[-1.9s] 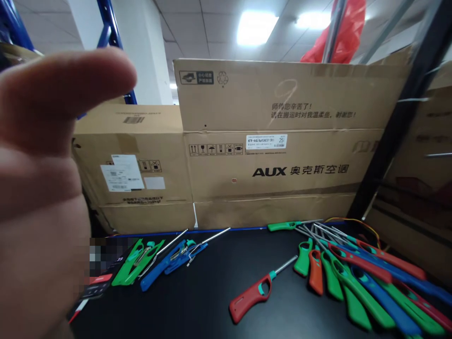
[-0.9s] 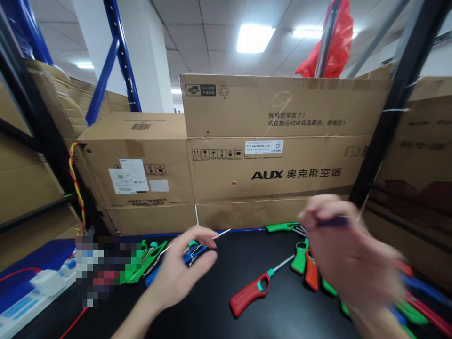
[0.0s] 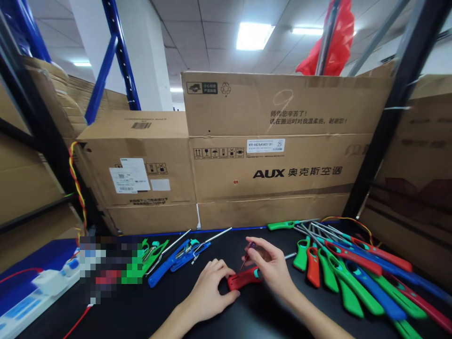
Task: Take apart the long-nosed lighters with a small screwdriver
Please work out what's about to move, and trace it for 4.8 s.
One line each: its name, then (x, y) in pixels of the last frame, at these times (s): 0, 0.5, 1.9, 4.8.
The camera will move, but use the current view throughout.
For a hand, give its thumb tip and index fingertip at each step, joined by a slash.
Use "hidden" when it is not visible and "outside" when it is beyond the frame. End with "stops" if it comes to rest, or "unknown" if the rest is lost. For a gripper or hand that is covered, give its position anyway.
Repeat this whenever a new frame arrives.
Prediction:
red long-nosed lighter: (251, 276) (253, 274) (261, 276) (261, 276)

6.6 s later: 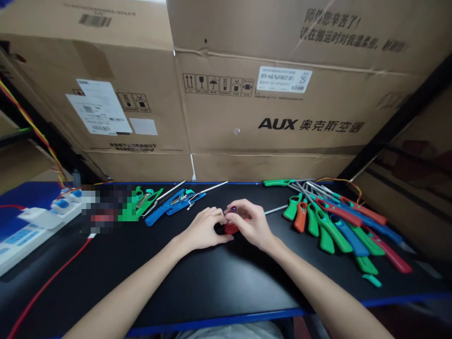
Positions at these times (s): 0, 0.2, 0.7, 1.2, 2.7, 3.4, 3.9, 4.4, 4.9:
right hand: (225, 216)/(225, 210) (229, 213)/(227, 208) (227, 211)/(220, 202) (222, 216)/(217, 206) (231, 206)/(221, 200) (224, 214)/(217, 206) (229, 207)/(221, 204) (227, 210)/(221, 205) (231, 206)/(222, 201)

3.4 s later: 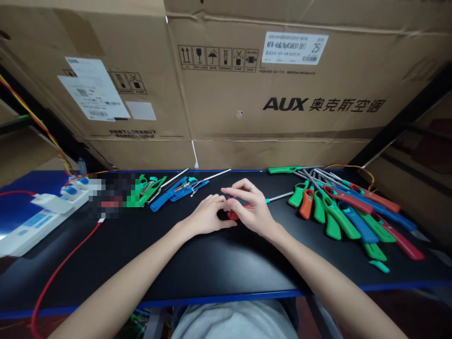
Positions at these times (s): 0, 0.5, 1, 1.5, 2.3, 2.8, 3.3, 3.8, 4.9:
right hand: (227, 199)/(220, 191) (232, 192)/(224, 189) (230, 195)/(224, 190) (235, 191)/(225, 186) (234, 191)/(227, 188) (232, 197)/(226, 192) (235, 194)/(228, 189) (233, 191)/(225, 185) (234, 186)/(226, 182)

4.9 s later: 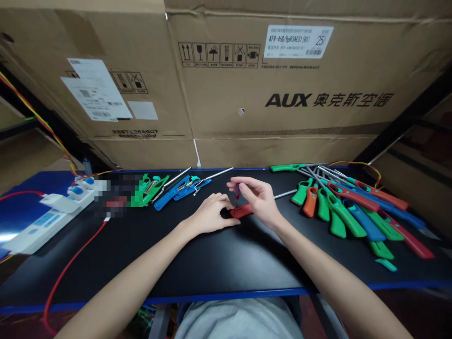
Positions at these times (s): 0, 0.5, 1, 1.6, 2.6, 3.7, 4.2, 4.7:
red long-nosed lighter: (244, 211) (241, 212) (240, 212) (240, 212) (239, 209) (237, 201) stops
small purple screwdriver: (237, 193) (233, 197) hidden hidden (276, 205) (278, 208) (282, 213) (281, 215)
left hand: (239, 224)/(234, 215) (239, 222)/(232, 215) (239, 221)/(233, 213) (238, 220)/(233, 213) (231, 212)/(233, 215) (227, 201)/(229, 200) (225, 198)/(226, 200) (222, 198)/(223, 200)
right hand: (237, 185)/(229, 181) (233, 192)/(227, 186) (230, 199)/(223, 190) (230, 198)/(223, 188) (242, 211)/(236, 205) (240, 204)/(238, 198) (237, 205)/(239, 199) (236, 205)/(237, 200)

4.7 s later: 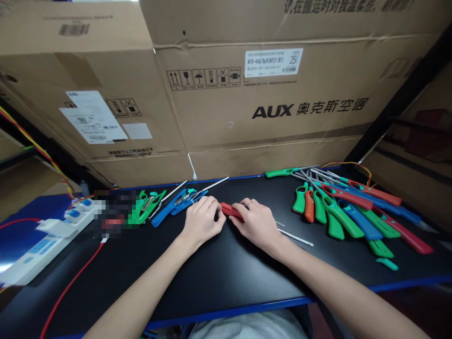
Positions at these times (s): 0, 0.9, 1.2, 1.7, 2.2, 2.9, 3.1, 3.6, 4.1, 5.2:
red long-nosed lighter: (234, 212) (233, 210) (235, 208) (233, 208) (234, 214) (222, 248) (223, 246) (225, 241) (237, 224) (246, 225)
small purple screwdriver: (278, 222) (278, 224) (281, 223) (280, 223) (280, 221) (263, 231) (265, 230) (266, 228) (243, 207) hidden
left hand: (218, 209)/(219, 211) (220, 206)/(218, 211) (220, 207)/(225, 205) (221, 204)/(221, 205) (221, 206)/(218, 211) (226, 204)/(228, 207) (236, 197)/(238, 200) (225, 208)/(230, 204) (231, 233)/(227, 229) (217, 227)/(233, 221)
right hand: (233, 216)/(234, 210) (232, 214)/(234, 207) (234, 213)/(235, 206) (233, 213)/(235, 207) (236, 218)/(239, 216) (221, 257)/(218, 248) (222, 255)/(218, 246) (226, 244)/(221, 237) (239, 230)/(237, 224) (254, 201)/(247, 193)

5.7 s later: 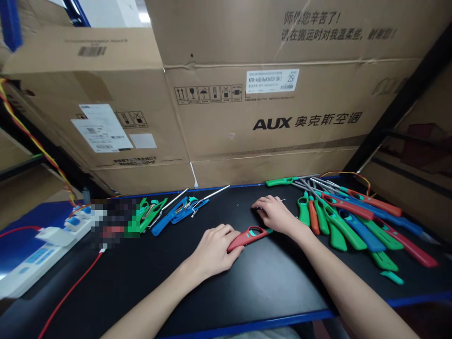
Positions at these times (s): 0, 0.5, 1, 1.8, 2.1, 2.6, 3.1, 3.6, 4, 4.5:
red long-nosed lighter: (251, 234) (238, 208) (240, 211) (240, 215) (245, 236) (242, 237) (235, 233) (234, 230) (227, 231) (238, 229)
small purple screwdriver: (278, 200) (260, 206) stops
left hand: (242, 248)/(242, 239) (229, 225)/(229, 216) (240, 233)/(240, 225) (240, 234)/(241, 238) (239, 232)/(239, 248) (241, 228)/(232, 249) (235, 226)/(225, 249) (230, 224)/(222, 242) (229, 223)/(216, 241) (238, 232)/(225, 253)
right hand: (260, 211)/(253, 210) (246, 222)/(245, 223) (236, 218)/(235, 207) (239, 216)/(237, 209) (245, 213)/(260, 229) (238, 215)/(247, 238) (262, 191)/(276, 210) (265, 189)/(282, 205) (262, 190)/(279, 207) (243, 209)/(261, 224)

